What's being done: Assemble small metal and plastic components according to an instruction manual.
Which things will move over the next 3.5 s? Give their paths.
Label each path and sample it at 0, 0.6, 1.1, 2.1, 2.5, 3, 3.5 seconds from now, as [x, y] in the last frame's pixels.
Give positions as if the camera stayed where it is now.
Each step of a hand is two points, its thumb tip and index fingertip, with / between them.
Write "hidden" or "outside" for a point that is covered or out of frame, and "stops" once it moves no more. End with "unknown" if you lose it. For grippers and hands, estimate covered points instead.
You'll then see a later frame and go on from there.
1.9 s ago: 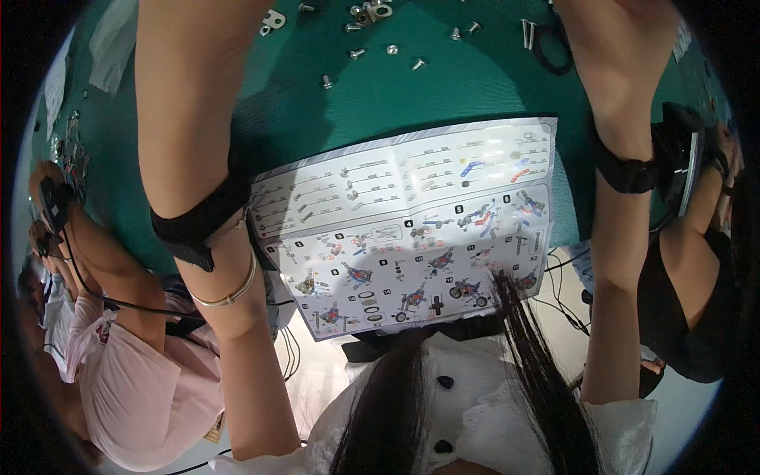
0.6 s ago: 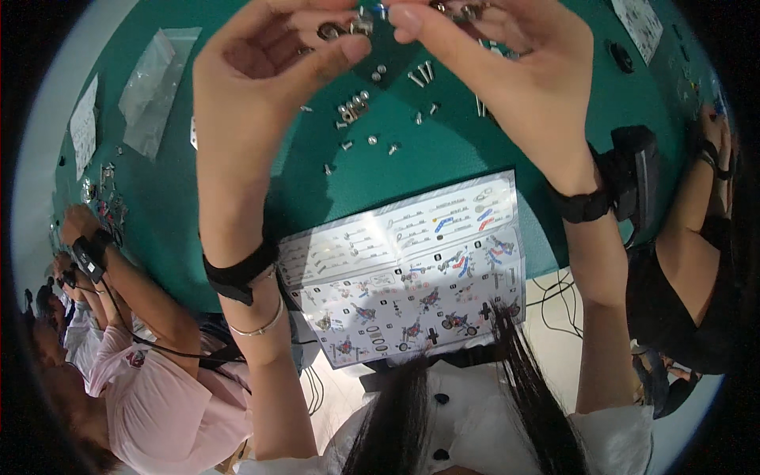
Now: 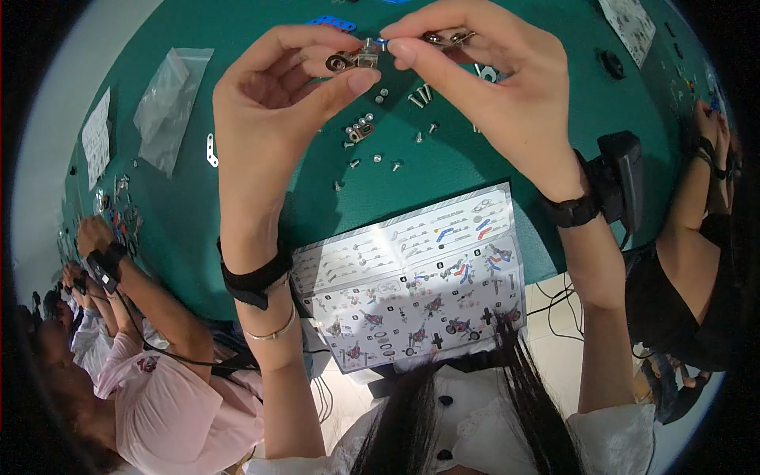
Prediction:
silver metal bracket assembly: [355, 58] [359, 44] [334, 41] [341, 55] [350, 64] [318, 44] hidden
blue plastic and metal strip assembly: [435, 39] [433, 39] [422, 52] [417, 55] [416, 47] [404, 47] [405, 45]
left hand: [364, 81]/[347, 39] [335, 67]/[336, 46] [313, 58]/[317, 36] [332, 77]/[329, 50] [356, 82]/[335, 52] [315, 59]/[311, 37] [294, 54]/[303, 31]
right hand: [401, 47]/[393, 29] [401, 47]/[396, 35] [391, 62]/[393, 48] [395, 70]/[398, 50] [392, 63]/[393, 46] [384, 64]/[384, 44] [383, 57]/[386, 42]

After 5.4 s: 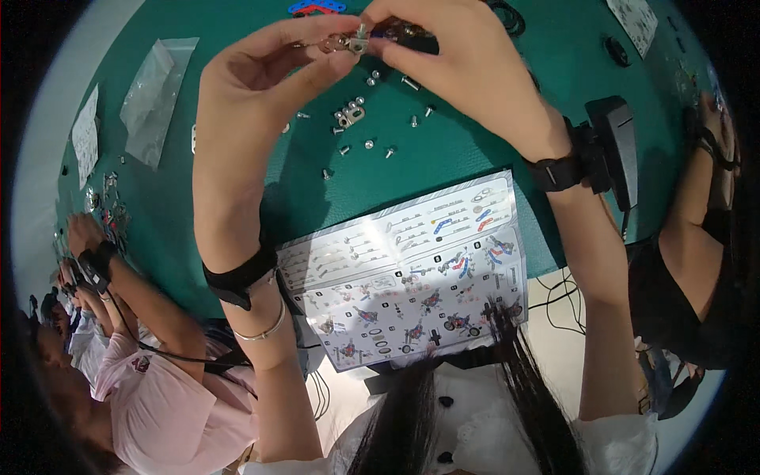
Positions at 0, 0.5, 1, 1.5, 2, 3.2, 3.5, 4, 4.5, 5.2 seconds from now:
blue plastic and metal strip assembly: [401, 32] [386, 45] [409, 51] [409, 51] [409, 51] [409, 51] [409, 51] [409, 51] hidden hidden
left hand: [341, 61]/[346, 26] [331, 64]/[332, 27] [336, 63]/[326, 28] [348, 60]/[331, 21] [352, 72]/[329, 29] [338, 3]/[335, 8] [346, 15]/[342, 10] [351, 16]/[339, 8] [358, 11]/[357, 3] [346, 16]/[345, 7]
right hand: [379, 45]/[377, 25] [373, 58]/[369, 37] [368, 52]/[366, 15] [359, 48]/[364, 24] [372, 57]/[369, 29] [369, 25]/outside [369, 23]/[378, 3] [366, 20]/[380, 9] [376, 14]/[378, 4] [357, 26]/[371, 5]

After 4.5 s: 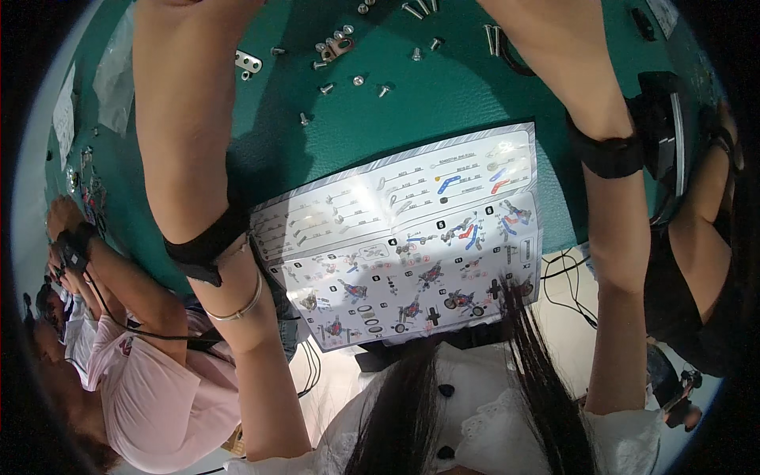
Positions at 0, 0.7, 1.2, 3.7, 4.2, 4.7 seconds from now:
left hand: outside outside outside [219, 231]/[189, 204] [238, 132]/[228, 86] outside

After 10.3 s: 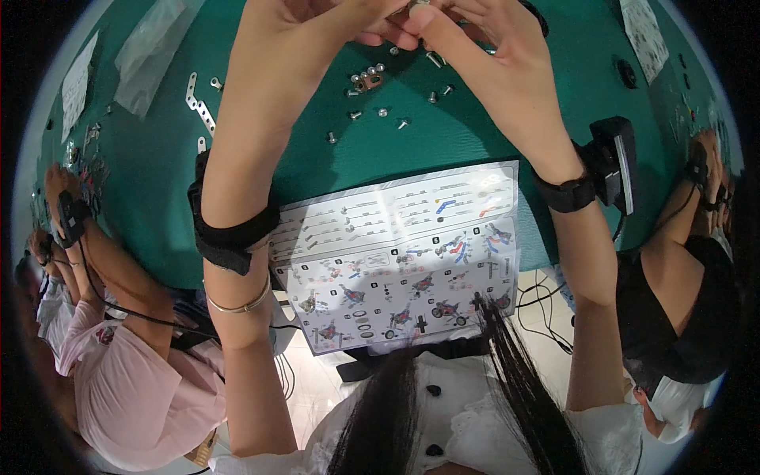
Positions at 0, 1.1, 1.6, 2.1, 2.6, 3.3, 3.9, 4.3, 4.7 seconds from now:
silver metal bracket assembly: [416, 5] [397, 1] [399, 2] hidden hidden hidden hidden hidden [427, 12]
left hand: outside [382, 15]/outside [399, 11]/outside [400, 11]/outside [410, 7]/outside [414, 12]/outside [417, 10]/outside [416, 14]/[412, 9] [421, 23]/[412, 17]
right hand: [410, 15]/[419, 12] [408, 14]/[419, 17] [402, 18]/[417, 25] [401, 13]/[413, 27] [409, 9]/[410, 41] [412, 15]/[422, 51] [414, 3]/[416, 45] [416, 8]/[430, 49] [425, 17]/[441, 50]

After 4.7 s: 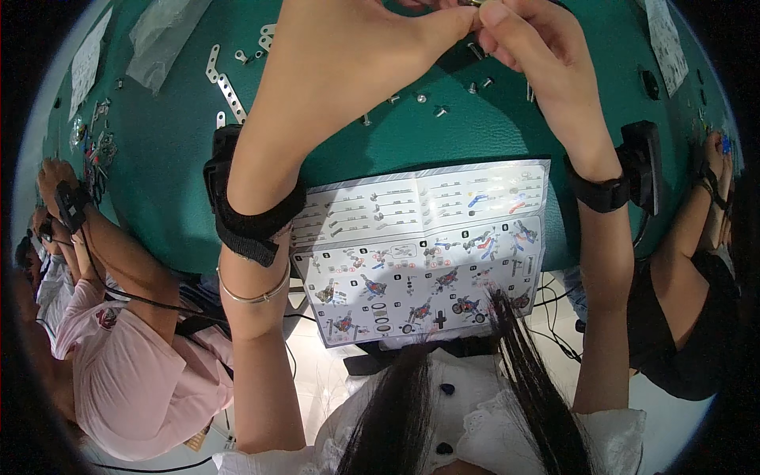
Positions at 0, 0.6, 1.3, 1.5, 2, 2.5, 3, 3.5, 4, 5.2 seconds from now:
silver metal bracket assembly: [475, 2] outside outside outside [494, 1] [492, 4] [493, 6] outside outside [222, 17]
left hand: [469, 11]/[460, 5] [484, 10]/outside [479, 9]/outside [479, 11]/outside [481, 16]/[482, 3] [482, 22]/[475, 9] [480, 28]/[473, 14] [480, 10]/outside outside [229, 20]/[223, 13]
right hand: [472, 7]/[484, 42] outside/[489, 35] outside/[489, 36] outside/[500, 41] [495, 6]/[501, 45] [482, 13]/[498, 46] [484, 15]/[501, 47] outside/[478, 36] outside/[509, 14] [483, 26]/[493, 10]

